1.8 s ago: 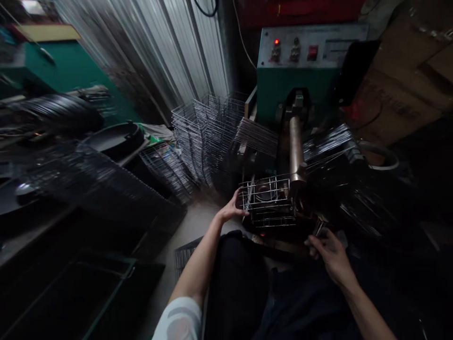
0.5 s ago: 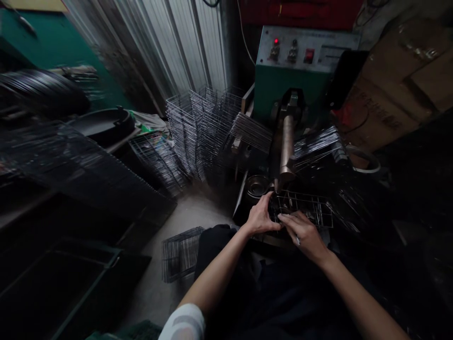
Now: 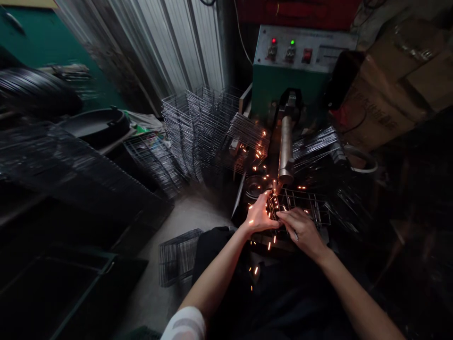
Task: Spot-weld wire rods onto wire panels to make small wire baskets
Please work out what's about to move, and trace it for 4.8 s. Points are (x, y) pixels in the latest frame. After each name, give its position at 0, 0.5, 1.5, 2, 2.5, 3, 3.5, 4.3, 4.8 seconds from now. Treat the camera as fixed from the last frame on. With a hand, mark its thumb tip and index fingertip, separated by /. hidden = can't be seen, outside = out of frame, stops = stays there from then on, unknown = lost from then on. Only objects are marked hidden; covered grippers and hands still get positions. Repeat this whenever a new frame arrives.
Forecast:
small wire basket: (299, 212) (294, 202) (280, 200) (273, 199) (264, 221) (290, 230) (301, 232) (301, 220) (299, 215)
bunch of short wire rods: (294, 233) (290, 217) (300, 207) (310, 217) (308, 233) (301, 250) (289, 236) (296, 246) (294, 237)
left hand: (280, 224)/(272, 190) (279, 212)/(269, 182) (257, 218)/(249, 183) (252, 221)/(245, 194) (244, 233)/(240, 199) (273, 243)/(267, 204) (282, 243)/(274, 204) (282, 233)/(273, 198) (281, 226)/(271, 193)
right hand: (285, 221)/(275, 215) (283, 207)/(282, 208) (294, 207)/(291, 205) (303, 223)/(308, 223) (302, 236)/(300, 234) (300, 250)/(292, 245) (291, 241)/(276, 230) (286, 231)/(275, 226) (285, 224)/(275, 219)

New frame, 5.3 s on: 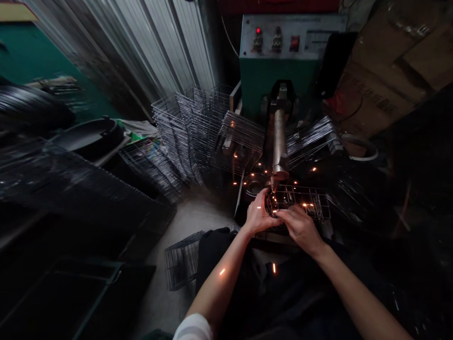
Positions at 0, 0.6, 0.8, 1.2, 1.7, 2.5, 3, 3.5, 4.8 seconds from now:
small wire basket: (297, 208) (289, 198) (290, 193) (288, 194) (286, 198) (280, 226) (303, 219) (303, 216) (289, 198)
bunch of short wire rods: (289, 227) (292, 215) (300, 228) (308, 236) (318, 244) (284, 253) (290, 235) (297, 242) (287, 205)
left hand: (280, 220)/(269, 189) (277, 208)/(265, 178) (276, 203)/(265, 175) (275, 201)/(266, 171) (270, 219)/(260, 195) (256, 244)/(247, 205) (282, 230)/(273, 197) (281, 230)/(272, 194) (274, 204)/(265, 177)
right hand: (285, 218)/(274, 215) (285, 208)/(277, 205) (289, 216)/(283, 213) (298, 226)/(293, 224) (302, 235)/(299, 231) (281, 253)/(269, 252) (290, 233)/(276, 224) (288, 230)/(275, 224) (280, 199)/(279, 199)

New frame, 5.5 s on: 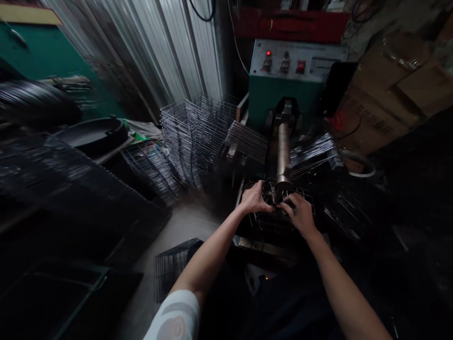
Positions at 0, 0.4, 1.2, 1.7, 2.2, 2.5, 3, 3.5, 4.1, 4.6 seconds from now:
small wire basket: (282, 206) (281, 205) (281, 206) (280, 207) (280, 207) (280, 207) (280, 207) (283, 205) (276, 229) (276, 234)
bunch of short wire rods: (291, 206) (291, 206) (319, 228) (361, 247) outside hidden hidden hidden hidden hidden
bunch of short wire rods: hidden hidden hidden hidden hidden hidden hidden (388, 313) (380, 300) (393, 320)
right hand: (279, 201)/(283, 206) (279, 201)/(283, 205) (307, 224)/(305, 221) (349, 246)/(352, 241) outside (431, 323)/(431, 308) (366, 290)/(368, 288) (367, 311)/(364, 310) (369, 295)/(370, 295) (378, 306)/(374, 307)

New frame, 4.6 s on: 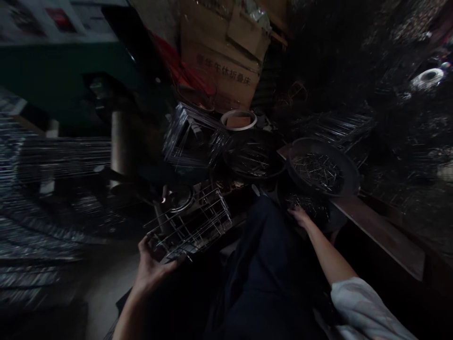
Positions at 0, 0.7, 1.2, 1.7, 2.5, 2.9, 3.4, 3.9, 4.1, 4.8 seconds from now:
small wire basket: (190, 227) (194, 228) (192, 230) (187, 233) (179, 222) (172, 219) (162, 215) (157, 209) (157, 209) (190, 237)
bunch of short wire rods: (294, 207) (216, 207) (208, 220) (193, 232) (191, 232) (184, 225) (180, 215) (176, 206) (175, 207) (188, 226)
left hand: (182, 254)/(154, 233) (177, 267)/(147, 241) (173, 270)/(144, 243) (174, 270)/(145, 242) (166, 260)/(132, 239) (159, 254)/(126, 234) (149, 245)/(117, 225) (143, 236)/(114, 217) (141, 237)/(113, 215) (166, 268)/(145, 234)
right hand: (286, 206)/(286, 208) (211, 215)/(215, 207) (199, 227)/(208, 222) (188, 237)/(187, 241) (190, 225)/(173, 230) (181, 220)/(164, 226) (164, 210)/(168, 210) (166, 199)/(164, 203) (171, 201)/(161, 206) (178, 235)/(184, 235)

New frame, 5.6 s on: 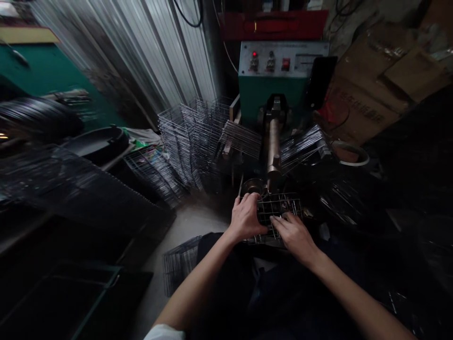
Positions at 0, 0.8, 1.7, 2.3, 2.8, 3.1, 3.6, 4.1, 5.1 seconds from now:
small wire basket: (275, 217) (274, 210) (267, 194) (266, 201) (272, 231) (275, 218) (274, 210) (270, 202) (264, 197)
bunch of short wire rods: (280, 230) (282, 220) (293, 202) (312, 225) (279, 239) (283, 237) (283, 222) (282, 209) (303, 214)
left hand: (266, 227)/(261, 197) (268, 216)/(260, 190) (262, 198)/(253, 167) (247, 223)/(242, 196) (267, 239)/(266, 199) (266, 230)/(264, 196) (267, 218)/(262, 188) (265, 204)/(259, 177) (248, 221)/(238, 191)
right hand: (282, 226)/(270, 218) (280, 215)/(269, 210) (289, 197)/(283, 197) (306, 228)/(306, 227) (276, 236)/(270, 232) (283, 231)/(271, 223) (282, 217)/(270, 211) (276, 201)/(278, 201) (298, 217)/(304, 219)

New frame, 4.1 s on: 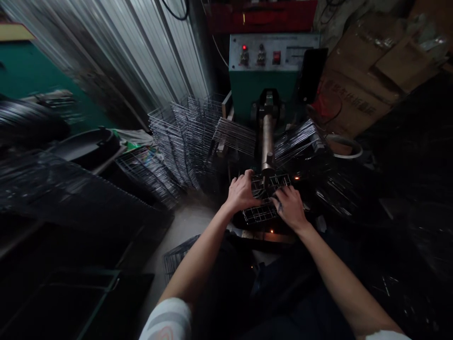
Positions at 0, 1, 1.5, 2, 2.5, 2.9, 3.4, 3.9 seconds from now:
small wire basket: (266, 198) (260, 194) (267, 229) (271, 210) (268, 201) (263, 194) (260, 194) (258, 192)
bunch of short wire rods: (278, 204) (298, 208) (275, 235) (280, 224) (278, 210) (277, 197) hidden hidden
left hand: (261, 201)/(254, 174) (245, 218)/(235, 190) (262, 237)/(260, 194) (263, 220)/(262, 186) (263, 208)/(260, 178) (259, 195)/(256, 167) (255, 187)/(250, 158) (242, 178)/(240, 164)
right hand: (272, 197)/(274, 197) (293, 211)/(299, 213) (270, 233)/(267, 233) (281, 219)/(267, 212) (275, 204)/(271, 203) (272, 191)/(272, 191) (314, 205)/(308, 197) (371, 279)/(368, 278)

